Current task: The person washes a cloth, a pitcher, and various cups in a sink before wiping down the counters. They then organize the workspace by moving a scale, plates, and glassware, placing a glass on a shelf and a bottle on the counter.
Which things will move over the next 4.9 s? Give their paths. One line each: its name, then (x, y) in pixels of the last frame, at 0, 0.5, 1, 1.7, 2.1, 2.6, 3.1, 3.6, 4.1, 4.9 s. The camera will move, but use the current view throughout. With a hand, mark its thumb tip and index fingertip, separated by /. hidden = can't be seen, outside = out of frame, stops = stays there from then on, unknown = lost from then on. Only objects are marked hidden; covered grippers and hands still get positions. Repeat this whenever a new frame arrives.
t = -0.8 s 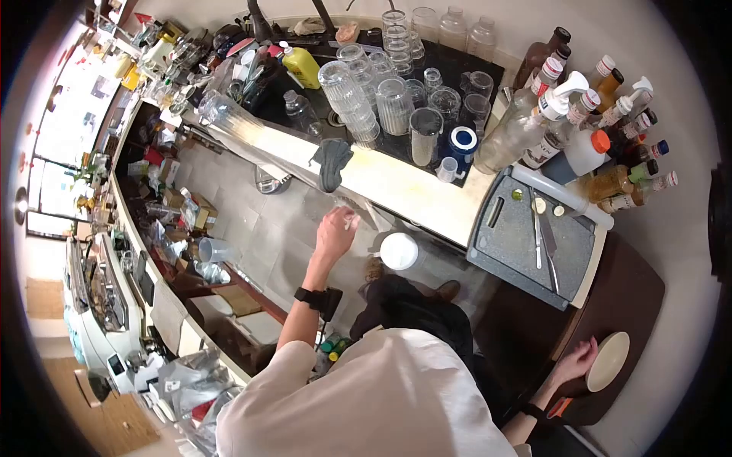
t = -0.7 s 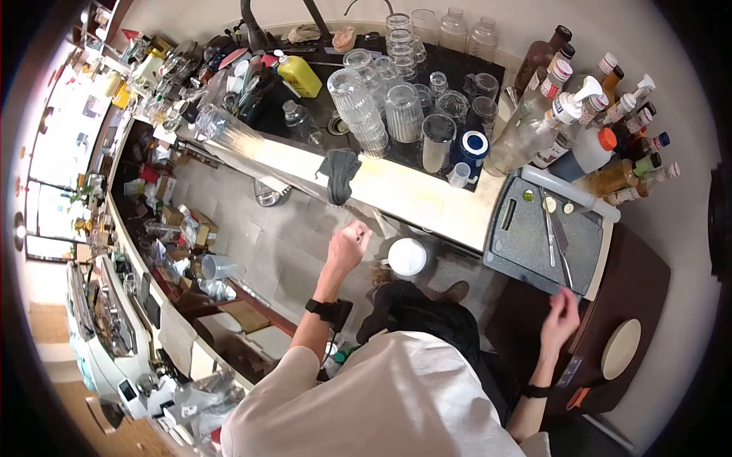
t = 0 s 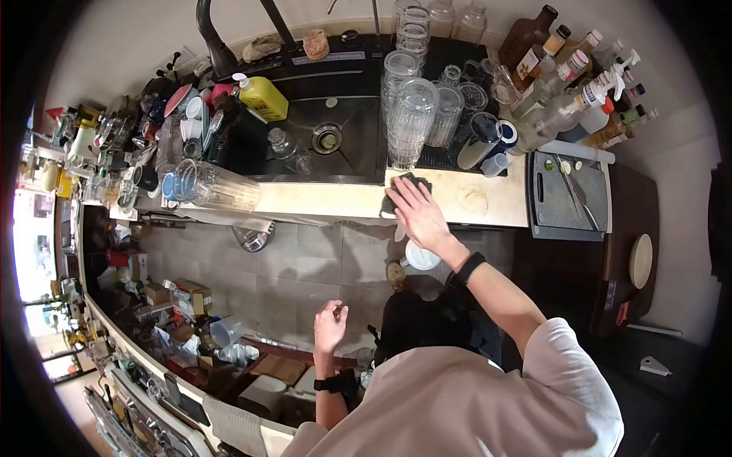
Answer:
dark gray cloth: (405, 195) (436, 188) (460, 198) (492, 203) stops
left hand: (346, 308)/(340, 303) (371, 294)/(366, 288) (379, 292)/(375, 285) (364, 308)/(357, 302) (363, 331)/(355, 326) (375, 322)/(370, 318) (335, 324)/(327, 320) (331, 340)/(326, 337) (333, 349)/(327, 347) (339, 347)/(334, 343)
right hand: (399, 211)/(391, 188) (434, 201)/(431, 181) (453, 214)/(454, 194) (493, 212)/(490, 195) (491, 211)/(488, 195) stops

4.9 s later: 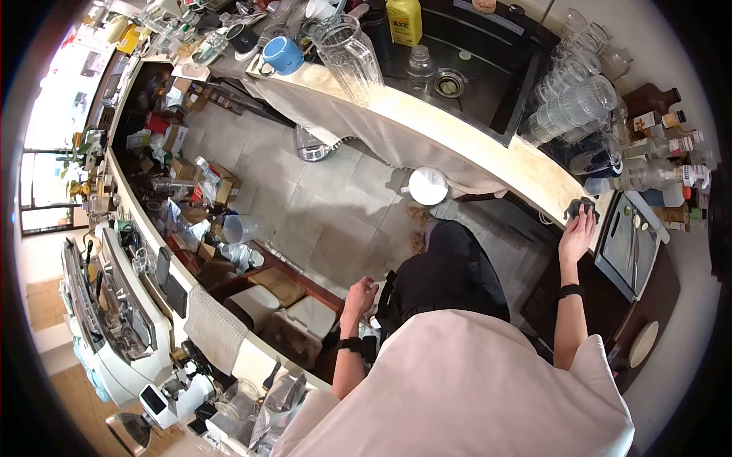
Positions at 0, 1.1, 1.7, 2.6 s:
dark gray cloth: (581, 213) (604, 220) (540, 180) (603, 206)
left hand: (378, 286)/(372, 281) (477, 250)/(468, 241) (537, 239)/(534, 227) (667, 162)/(667, 146)
right hand: (579, 217)/(584, 204) (587, 224)/(596, 211) (536, 193)/(526, 185) (657, 182)/(672, 180)

